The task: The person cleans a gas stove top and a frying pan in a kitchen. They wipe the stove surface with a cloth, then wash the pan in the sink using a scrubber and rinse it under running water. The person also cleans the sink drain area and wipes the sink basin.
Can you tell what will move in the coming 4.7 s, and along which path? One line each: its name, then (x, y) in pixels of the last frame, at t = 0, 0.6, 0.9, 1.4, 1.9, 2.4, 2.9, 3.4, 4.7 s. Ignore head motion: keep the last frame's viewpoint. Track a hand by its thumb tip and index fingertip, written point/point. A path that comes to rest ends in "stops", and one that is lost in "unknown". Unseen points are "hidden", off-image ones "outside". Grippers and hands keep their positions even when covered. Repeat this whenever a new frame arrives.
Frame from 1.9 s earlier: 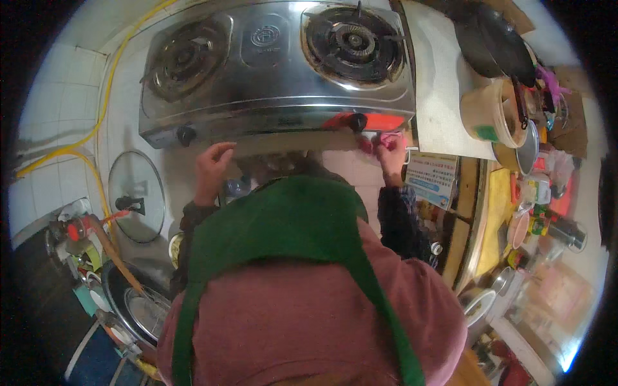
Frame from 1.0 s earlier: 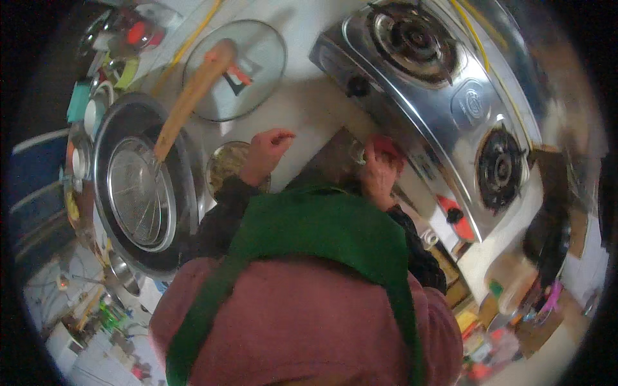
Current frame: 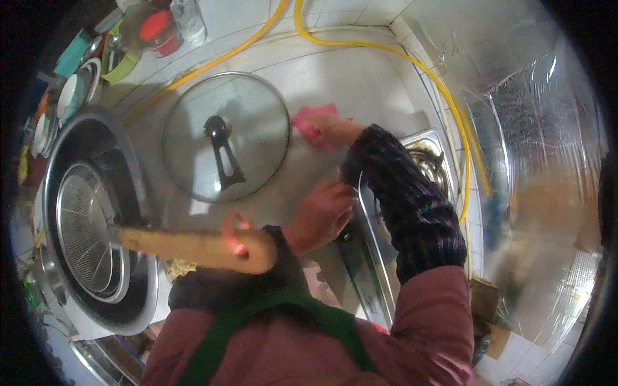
pink cleaning cloth: (313, 123) (297, 85) (362, 76) (441, 146) (448, 190) (464, 221) (449, 270) (449, 253) (446, 287)
left hand: (345, 216)/(349, 203) (362, 210)/(358, 198) (360, 211)/(358, 199) (351, 207)/(352, 194) (345, 200)/(347, 190) (337, 193)/(340, 187) (328, 186)/(330, 184) (323, 176)/(323, 174) (332, 223)/(319, 213)
right hand: (315, 134)/(308, 127) (300, 94)/(291, 91) (360, 79)/(356, 66) (438, 146)/(435, 140) (453, 191)/(450, 187) (465, 217)/(462, 212) (447, 266)/(443, 263) (444, 262)/(441, 253) (438, 283)/(437, 278)

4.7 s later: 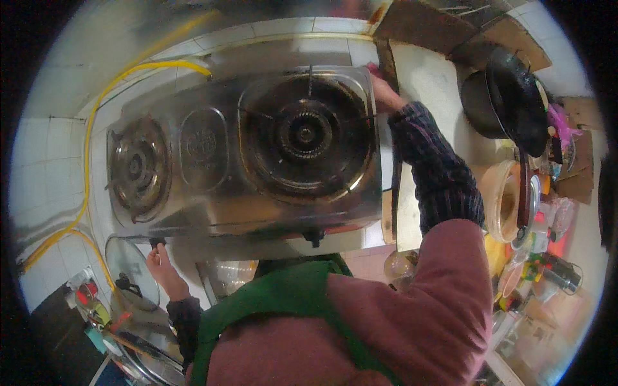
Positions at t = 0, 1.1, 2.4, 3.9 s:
pink cleaning cloth: (374, 72) (366, 222) (388, 100) (369, 381)
left hand: (160, 247)/(158, 248) (176, 257)/(172, 250) (224, 284)/(222, 278) (406, 355)/(407, 353)
right hand: (357, 84)/(354, 82) (363, 234)/(365, 224) (397, 110)/(395, 100) outside/(375, 380)

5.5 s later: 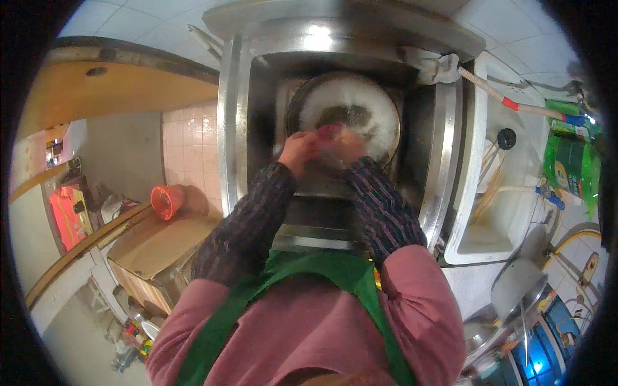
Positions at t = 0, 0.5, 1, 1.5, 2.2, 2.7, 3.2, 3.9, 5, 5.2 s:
pink cleaning cloth: (328, 134) (324, 136) (327, 137) (336, 137) (339, 137) (341, 125) (378, 114) (439, 64) (447, 70) (447, 70)
steel wool scrubber: hidden hidden hidden hidden hidden hidden hidden hidden (328, 101) (325, 162)
left hand: (314, 135)/(316, 134) (329, 142)/(335, 137) (309, 114)/(327, 123) (330, 140)/(334, 133) (331, 121)/(346, 126) (340, 133)/(342, 128) (366, 103)/(364, 97) (288, 177)/(284, 168) (305, 188)/(298, 193) (306, 186)/(298, 192)
right hand: (335, 137)/(338, 132) (323, 133)/(325, 134) (325, 138)/(326, 132) (345, 128)/(350, 127) (338, 136)/(337, 139) (333, 124)/(341, 116) (395, 98)/(388, 101) (438, 75)/(440, 64) (322, 109)/(324, 106) (326, 166)/(326, 162)

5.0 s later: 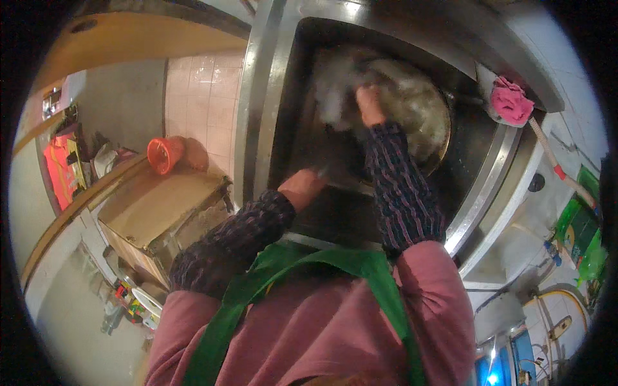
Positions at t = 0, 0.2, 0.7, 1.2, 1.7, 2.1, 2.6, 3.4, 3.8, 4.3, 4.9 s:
dark frying pan with metal handle: (396, 118) (390, 119) (393, 123) (394, 123) (391, 123) stops
steel wool scrubber: (365, 82) (349, 150) (377, 96) (379, 104) (374, 137) (385, 130) (393, 130) (375, 133) (389, 133) (352, 134) (347, 92)
right hand: (356, 89)/(359, 85) (350, 155)/(349, 149) (371, 109)/(372, 104) (372, 115)/(372, 110) (376, 137)/(373, 132) (384, 140)/(383, 130) (390, 133)/(390, 125) (381, 130)/(380, 118) (387, 134)/(390, 125) (352, 139)/(345, 129) (348, 97)/(352, 85)

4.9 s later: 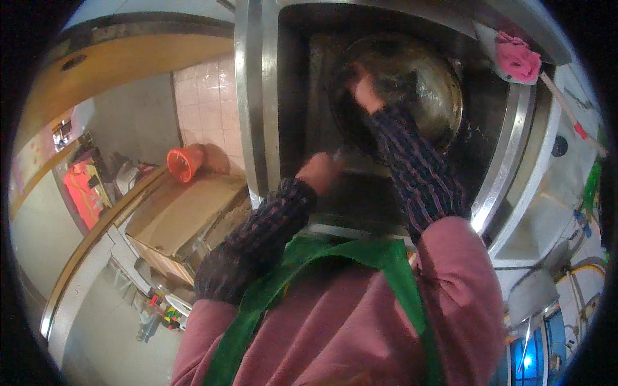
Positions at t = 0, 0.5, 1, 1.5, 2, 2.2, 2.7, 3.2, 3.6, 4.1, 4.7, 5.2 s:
dark frying pan with metal handle: (398, 98) (398, 98) (397, 96) (396, 99) (397, 102) (401, 105) (403, 105) (406, 109) (403, 109) (402, 111) (405, 114) (407, 114)
steel wool scrubber: (351, 72) (363, 70) (342, 89) (354, 135) (352, 142) (425, 153) (365, 136) (450, 112) (385, 147) (381, 51) (445, 74) (426, 144)
right hand: (353, 77)/(355, 65) (359, 69)/(366, 66) (336, 87)/(342, 74) (361, 142)/(354, 133) (362, 148)/(357, 137) (430, 150)/(419, 142) (372, 140)/(377, 135) (441, 126)/(441, 119) (383, 146)/(386, 142) (379, 71)/(373, 67) (431, 90)/(431, 87) (420, 147)/(421, 146)

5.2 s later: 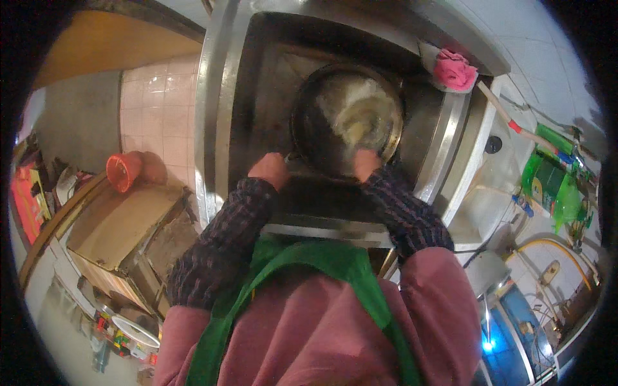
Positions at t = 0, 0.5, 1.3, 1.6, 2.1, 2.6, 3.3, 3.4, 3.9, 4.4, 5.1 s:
steel wool scrubber: (362, 152) (385, 81) (384, 89) (300, 84) (369, 73) (324, 145) (330, 143) (376, 109) (358, 89) (339, 115) (335, 151)
right hand: (356, 154)/(357, 153) (380, 97)/(378, 95) (377, 84)/(379, 88) (302, 78)/(306, 71) (350, 68)/(366, 71) (331, 145)/(333, 139) (335, 139)/(336, 132) (356, 115)/(360, 113) (346, 106)/(351, 101) (340, 122)/(341, 113) (338, 146)/(337, 145)

